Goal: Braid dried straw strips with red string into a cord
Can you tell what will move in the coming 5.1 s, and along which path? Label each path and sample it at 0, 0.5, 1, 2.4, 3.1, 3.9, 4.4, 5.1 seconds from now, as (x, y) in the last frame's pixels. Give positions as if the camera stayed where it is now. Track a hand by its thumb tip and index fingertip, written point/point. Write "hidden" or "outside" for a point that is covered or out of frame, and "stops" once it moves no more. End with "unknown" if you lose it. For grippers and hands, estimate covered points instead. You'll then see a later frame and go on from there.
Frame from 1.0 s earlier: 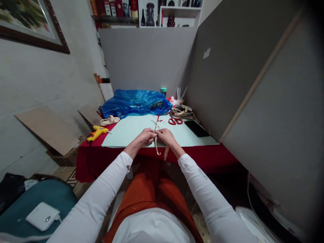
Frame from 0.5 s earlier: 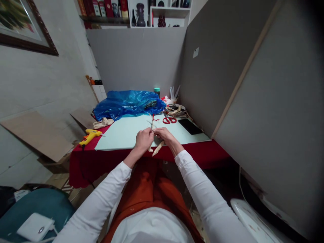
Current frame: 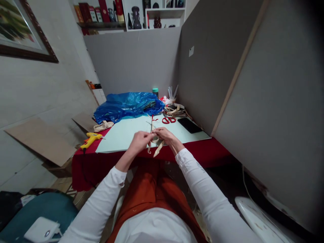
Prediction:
left hand: (154, 137)/(152, 142) (152, 135)/(152, 137) (153, 133)/(154, 135) (153, 139)/(155, 140) (157, 132)/(156, 134) (154, 137)/(153, 140) stops

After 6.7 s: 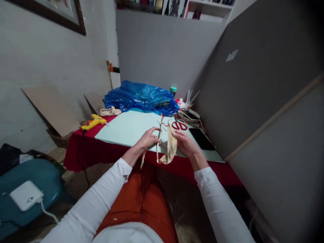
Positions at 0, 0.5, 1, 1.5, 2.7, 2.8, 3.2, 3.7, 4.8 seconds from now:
wide dried straw husk: (171, 145) (164, 146) (164, 148) (165, 150) (204, 124) stops
left hand: (160, 142)/(162, 132) (162, 137)/(158, 140) (163, 140)/(160, 141) (162, 140)/(159, 142) (162, 141)/(161, 143) (162, 141)/(161, 143) (160, 142)/(160, 143) (162, 142)/(160, 143) (161, 139)/(160, 138)
right hand: (171, 134)/(169, 134) (164, 138)/(162, 134) (164, 138)/(165, 139) (162, 140)/(164, 142) (201, 110)/(202, 110) (181, 123)/(181, 123) (162, 129)/(159, 131) (166, 127)/(164, 128) (163, 143)/(161, 142)

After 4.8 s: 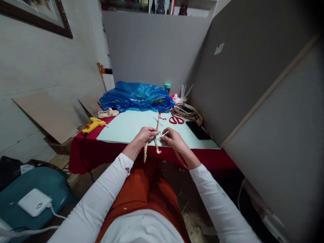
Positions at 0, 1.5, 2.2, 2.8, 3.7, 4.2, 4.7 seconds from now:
left hand: (161, 134)/(160, 133) (161, 129)/(161, 131) (157, 136)/(157, 135) (155, 135)/(156, 138) (160, 132)/(159, 136) (158, 136)/(160, 141) unknown
right hand: (163, 138)/(161, 137) (157, 137)/(156, 136) (156, 131)/(156, 138) (157, 134)/(157, 138) (159, 134)/(158, 136) (161, 136)/(159, 140) (157, 142)/(155, 141)

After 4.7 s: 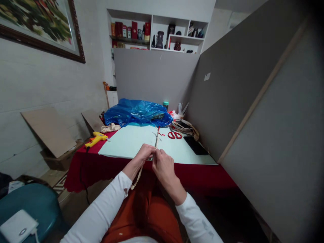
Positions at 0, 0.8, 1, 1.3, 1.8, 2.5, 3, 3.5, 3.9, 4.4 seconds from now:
right hand: (157, 157)/(155, 155) (155, 147)/(153, 151) unknown

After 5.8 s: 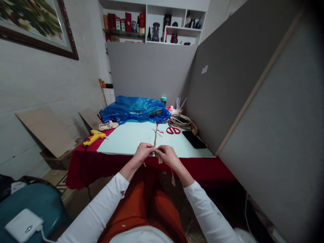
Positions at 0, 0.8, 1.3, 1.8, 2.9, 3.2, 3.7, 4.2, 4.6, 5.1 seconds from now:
left hand: (157, 149)/(157, 152) (156, 150)/(156, 149) (153, 151)/(153, 153) (149, 152)/(151, 157) (161, 148)/(158, 153) (159, 149)/(155, 153) (156, 153)/(157, 153) (156, 152)/(156, 152) (154, 153)/(155, 154) (155, 158)/(156, 165)
right hand: (157, 150)/(156, 154) (159, 144)/(157, 149) (155, 147)/(156, 155) (156, 149)/(155, 156) (157, 149)/(155, 155) (160, 150)/(159, 154) (155, 159)/(153, 155) (155, 147)/(154, 153) stops

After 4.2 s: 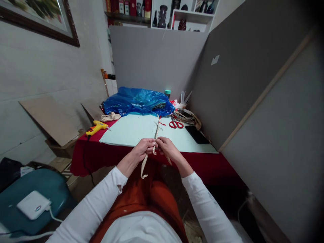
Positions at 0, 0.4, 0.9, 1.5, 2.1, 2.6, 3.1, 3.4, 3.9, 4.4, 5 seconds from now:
left hand: (159, 145)/(158, 145) (157, 146)/(157, 147) (157, 151)/(158, 158) (160, 165)/(158, 171) (164, 143)/(161, 146) (162, 144)/(158, 148) (164, 142)/(160, 146) (158, 142)/(155, 145) (153, 135)/(151, 138) (155, 132)/(152, 135) (155, 134)/(154, 138)
right hand: (158, 140)/(157, 146) (157, 140)/(156, 146) (157, 141)/(155, 145) (157, 145)/(155, 146) (160, 142)/(159, 136) (160, 149)/(158, 139) (162, 147)/(160, 139) (166, 144)/(162, 142) (166, 123)/(165, 125) (167, 120)/(165, 120) (165, 123)/(165, 121)

